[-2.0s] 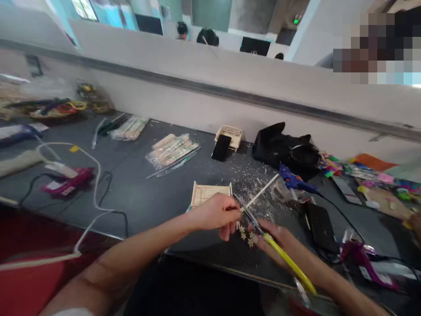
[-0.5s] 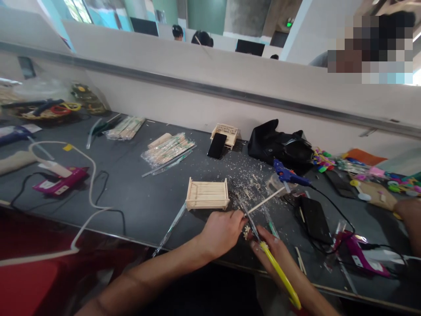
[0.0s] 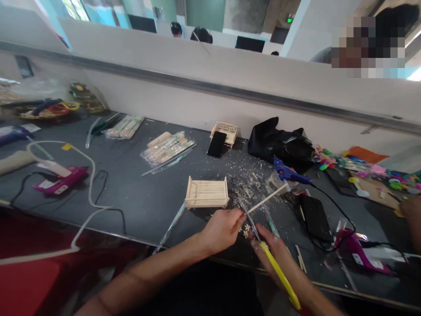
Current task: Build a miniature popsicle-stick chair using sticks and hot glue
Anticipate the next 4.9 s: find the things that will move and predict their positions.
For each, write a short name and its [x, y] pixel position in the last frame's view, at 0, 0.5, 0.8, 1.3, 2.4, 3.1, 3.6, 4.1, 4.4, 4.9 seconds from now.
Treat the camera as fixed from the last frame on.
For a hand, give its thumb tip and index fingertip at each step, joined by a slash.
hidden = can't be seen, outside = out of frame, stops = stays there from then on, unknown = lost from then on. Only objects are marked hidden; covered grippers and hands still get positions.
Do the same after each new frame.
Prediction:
yellow and red scissors: [261, 242] [258, 244] [260, 241] [272, 248] [291, 244] [291, 244] [291, 244] [272, 228] [273, 229] [281, 237]
long thin wooden stick: [266, 200] [265, 201] [265, 203] [252, 187] [272, 224] [271, 227] [276, 209] [265, 196] stops
short wooden stick piece: hidden hidden hidden hidden hidden hidden [228, 217] [220, 209] [222, 213] [225, 220]
left hand: [243, 218]/[241, 226] [241, 219]/[240, 227] [242, 220]/[242, 224] [232, 206]/[233, 211] [231, 220]/[231, 227] [225, 220]/[229, 226] [229, 219]/[230, 227] [223, 209]/[224, 214] [226, 214]/[225, 218] [229, 222]/[227, 223]
right hand: [249, 241]/[249, 242] [251, 247]/[246, 239] [253, 248]/[250, 245] [262, 252]/[254, 239] [244, 219]/[244, 221] [241, 220]/[242, 224] [254, 206]/[251, 207] [275, 236]/[276, 224] [279, 239]/[275, 219] [276, 235]/[275, 226]

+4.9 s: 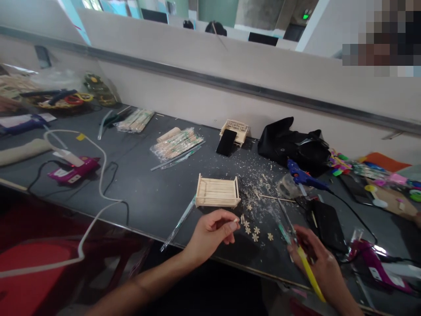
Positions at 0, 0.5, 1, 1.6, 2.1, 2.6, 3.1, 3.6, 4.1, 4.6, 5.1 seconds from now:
yellow and red scissors: [297, 245] [263, 252] [264, 253] [261, 256] stops
left hand: [241, 224]/[237, 224] [245, 228]/[243, 228] [245, 230]/[246, 234] [241, 233]/[242, 235] [236, 232]/[241, 240] [236, 229]/[233, 244] [238, 235]/[239, 241] [239, 235]/[239, 242] [241, 234]/[239, 242] [238, 234]/[238, 242] [241, 233]/[234, 246]
right hand: [288, 241]/[286, 231] [268, 252]/[256, 233] [270, 256]/[257, 234] [266, 262]/[252, 236] [263, 258]/[249, 235] [267, 260]/[247, 233] [268, 258]/[250, 236] [271, 263]/[250, 236] [266, 257]/[249, 236] [263, 260]/[247, 239] [267, 265]/[245, 238]

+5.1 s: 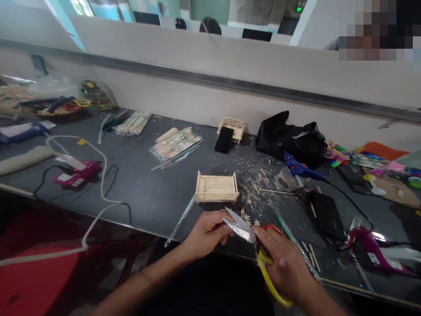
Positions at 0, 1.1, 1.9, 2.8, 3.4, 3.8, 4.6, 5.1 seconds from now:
yellow and red scissors: [258, 244] [261, 250] [256, 237] [255, 235] [280, 228] [292, 227] stops
short wooden stick piece: hidden hidden hidden hidden [230, 217] [216, 233] [216, 224] [222, 198]
left hand: [239, 224]/[233, 237] [237, 235]/[234, 243] [243, 222]/[239, 222] [234, 219]/[236, 222] [233, 222]/[232, 225] [214, 233]/[219, 232] [215, 226]/[220, 223] [210, 193]/[213, 195]
right hand: [268, 254]/[246, 230] [270, 252]/[249, 234] [263, 241]/[248, 223] [264, 243]/[245, 223] [278, 229]/[273, 218] [292, 229]/[287, 219] [219, 226]/[215, 228] [222, 198]/[220, 199]

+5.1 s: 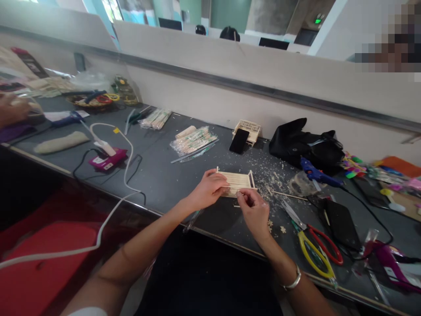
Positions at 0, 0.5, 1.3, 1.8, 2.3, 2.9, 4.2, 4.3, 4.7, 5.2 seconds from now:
short wooden stick piece: [239, 193] [236, 176] [236, 170] [236, 171] [236, 172] [237, 172] hidden hidden hidden hidden
short wooden stick piece: [237, 206] [237, 206] [237, 206] [237, 206] [237, 206] [237, 206] [236, 206] [241, 198] [242, 187] [236, 187]
left hand: [226, 188]/[228, 190] [237, 174]/[235, 178] [235, 169]/[236, 173] [237, 166]/[234, 172] [236, 167]/[234, 173] [237, 166]/[234, 173] [230, 178]/[225, 183] [231, 179]/[226, 183] [229, 183]/[231, 183] [228, 185]/[231, 184]
right hand: [239, 193]/[236, 195] [239, 174]/[238, 179] [237, 168]/[235, 174] [238, 168]/[236, 175] [238, 169]/[235, 175] [240, 169]/[239, 178] [241, 207]/[238, 211] [242, 200]/[239, 204] [243, 185]/[239, 187] [238, 186]/[234, 187]

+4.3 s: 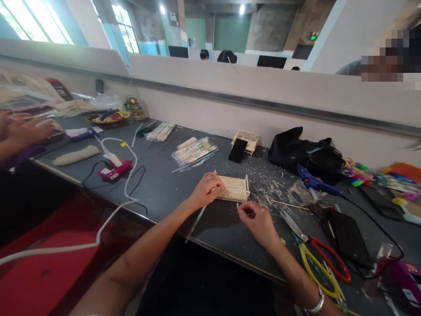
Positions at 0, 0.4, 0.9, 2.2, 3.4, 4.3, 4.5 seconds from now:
yellow and red scissors: [306, 243] [306, 243] [306, 243] [304, 243] [258, 214] [260, 221] [259, 222]
short wooden stick piece: [238, 207] [238, 196] [233, 196] [230, 200] [235, 199] hidden hidden
left hand: [226, 188]/[223, 191] [226, 192]/[228, 192] [224, 194]/[228, 193] [231, 202]/[234, 204] [238, 200]/[242, 200] [240, 202]/[241, 207] [239, 203]/[241, 209]
right hand: [239, 209]/[236, 213] [238, 193]/[235, 196] [235, 195]/[231, 196] [293, 238]/[289, 227] [253, 217]/[252, 205] [266, 225]/[251, 211] [268, 229]/[249, 211]

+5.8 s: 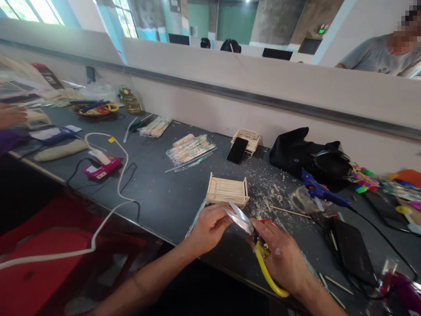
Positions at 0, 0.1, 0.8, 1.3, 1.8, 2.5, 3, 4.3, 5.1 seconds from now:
yellow and red scissors: [257, 239] [257, 238] [261, 240] [260, 241] [264, 239] [297, 237] stops
short wooden stick piece: hidden hidden hidden hidden [235, 221] [225, 222] [232, 216] [237, 218] [236, 204]
left hand: [235, 215]/[239, 221] [236, 216]/[239, 222] [238, 218]/[239, 224] [236, 218]/[237, 225] [239, 221]/[241, 229] [225, 224]/[229, 227] [221, 214]/[224, 210] [220, 206]/[229, 200] [223, 202]/[226, 204]
right hand: [255, 235]/[246, 222] [253, 234]/[246, 222] [261, 237]/[252, 223] [274, 247]/[252, 225] [273, 242]/[257, 226] [266, 236]/[259, 230] [233, 221]/[231, 218] [235, 219]/[235, 220] [238, 204]/[236, 205]

